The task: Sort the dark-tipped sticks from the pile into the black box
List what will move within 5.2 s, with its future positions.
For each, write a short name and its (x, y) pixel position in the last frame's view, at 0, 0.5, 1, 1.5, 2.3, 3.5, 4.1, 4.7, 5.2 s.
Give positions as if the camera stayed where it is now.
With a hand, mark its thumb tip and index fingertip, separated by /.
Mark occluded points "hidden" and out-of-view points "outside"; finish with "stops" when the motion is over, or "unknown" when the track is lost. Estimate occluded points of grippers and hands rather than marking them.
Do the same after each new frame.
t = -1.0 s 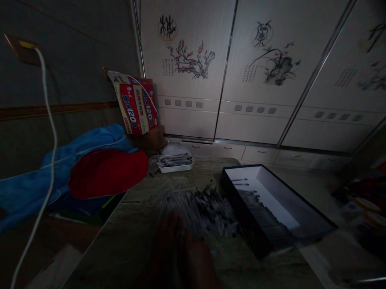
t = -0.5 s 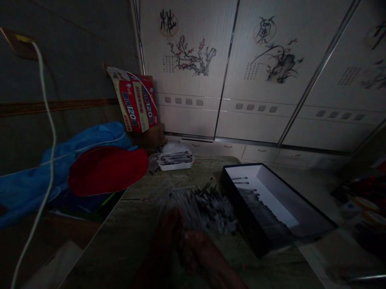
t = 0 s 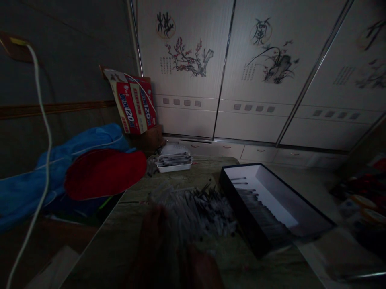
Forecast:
dark-tipped stick: (180, 237) (223, 213) (196, 225) (195, 213) (191, 222) (191, 222) (192, 223) (191, 220) (211, 214)
left hand: (162, 205)/(165, 216) (169, 207)/(174, 213) (183, 222)/(189, 212) (180, 217)/(178, 209) (180, 212)/(182, 216) stops
right hand: (183, 253)/(181, 256) (230, 213)/(227, 208) (203, 235)/(201, 224) (209, 223)/(204, 224) (202, 229)/(199, 240) (202, 229)/(198, 235) (201, 229)/(198, 231) (202, 228)/(198, 230) (217, 217)/(213, 220)

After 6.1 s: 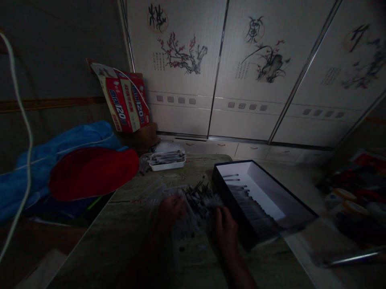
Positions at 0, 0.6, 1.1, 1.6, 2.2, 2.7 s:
dark-tipped stick: (212, 208) (212, 207) (210, 210) (216, 201) (224, 174) hidden
left hand: (184, 198)/(184, 200) (163, 222)/(162, 214) (164, 222)/(165, 215) stops
right hand: (219, 210)/(215, 208) (216, 212)/(210, 211) (213, 215)/(208, 213) (224, 206)/(218, 203) (230, 177)/(226, 174) (227, 184)/(222, 180)

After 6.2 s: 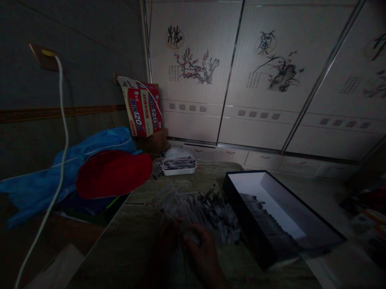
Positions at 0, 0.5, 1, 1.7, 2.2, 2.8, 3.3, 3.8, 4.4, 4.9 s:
dark-tipped stick: (186, 230) (184, 236) (181, 236) (182, 235) (180, 247) (204, 219) (194, 219) (189, 228) stops
left hand: (178, 221)/(183, 222) (179, 219)/(182, 225) (177, 218)/(178, 226) (178, 220)/(179, 225) (166, 213)/(167, 220) (178, 223)/(182, 217) (180, 222)/(179, 221) (175, 215)/(178, 221) stops
right hand: (184, 235)/(184, 230) (189, 231)/(182, 251) (179, 243)/(174, 246) (186, 239)/(183, 258) (186, 259)/(183, 264) (210, 220)/(206, 226) (203, 225)/(201, 225) (200, 229)/(197, 246) (196, 233)/(194, 241) (194, 236)/(192, 238)

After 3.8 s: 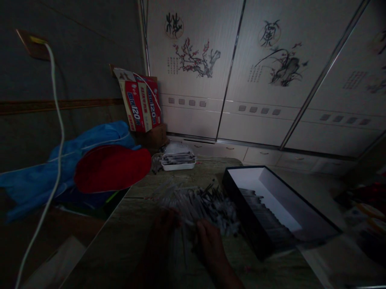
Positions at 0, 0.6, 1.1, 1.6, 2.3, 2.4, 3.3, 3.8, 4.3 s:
dark-tipped stick: (188, 222) (187, 222) (186, 223) (187, 222) (187, 222) (187, 222) (188, 222) (187, 222) (219, 211)
left hand: (175, 209)/(178, 215) (176, 209)/(178, 217) (175, 209)/(177, 217) (174, 209)/(176, 217) (174, 209)/(176, 216) (175, 210)/(176, 217) (175, 209)/(177, 217) (174, 209)/(176, 216) (155, 205)/(160, 210)
right hand: (199, 223)/(196, 239) (196, 227)/(193, 234) (193, 229)/(192, 231) unknown

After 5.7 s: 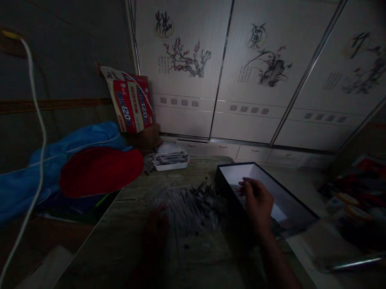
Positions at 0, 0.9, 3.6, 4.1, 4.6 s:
dark-tipped stick: (238, 185) (229, 182) hidden hidden hidden
dark-tipped stick: hidden hidden hidden (184, 208) (180, 219)
left hand: (165, 215)/(164, 206) (163, 215)/(163, 207) (159, 202)/(165, 212) (172, 216)/(170, 205) (168, 210)/(171, 215)
right hand: (246, 183)/(243, 180) (230, 189)/(230, 187) (211, 203)/(214, 194) (196, 215)/(194, 215) unknown

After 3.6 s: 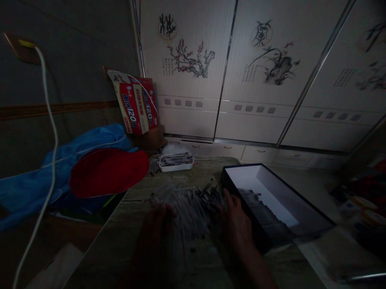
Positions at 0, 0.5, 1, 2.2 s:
dark-tipped stick: hidden (191, 210) (187, 221) (188, 223)
left hand: (166, 203)/(172, 213) (179, 217)/(177, 206) (175, 212)/(178, 216) (177, 212)/(180, 217)
right hand: (219, 205)/(221, 196) (203, 217)/(201, 217) unknown

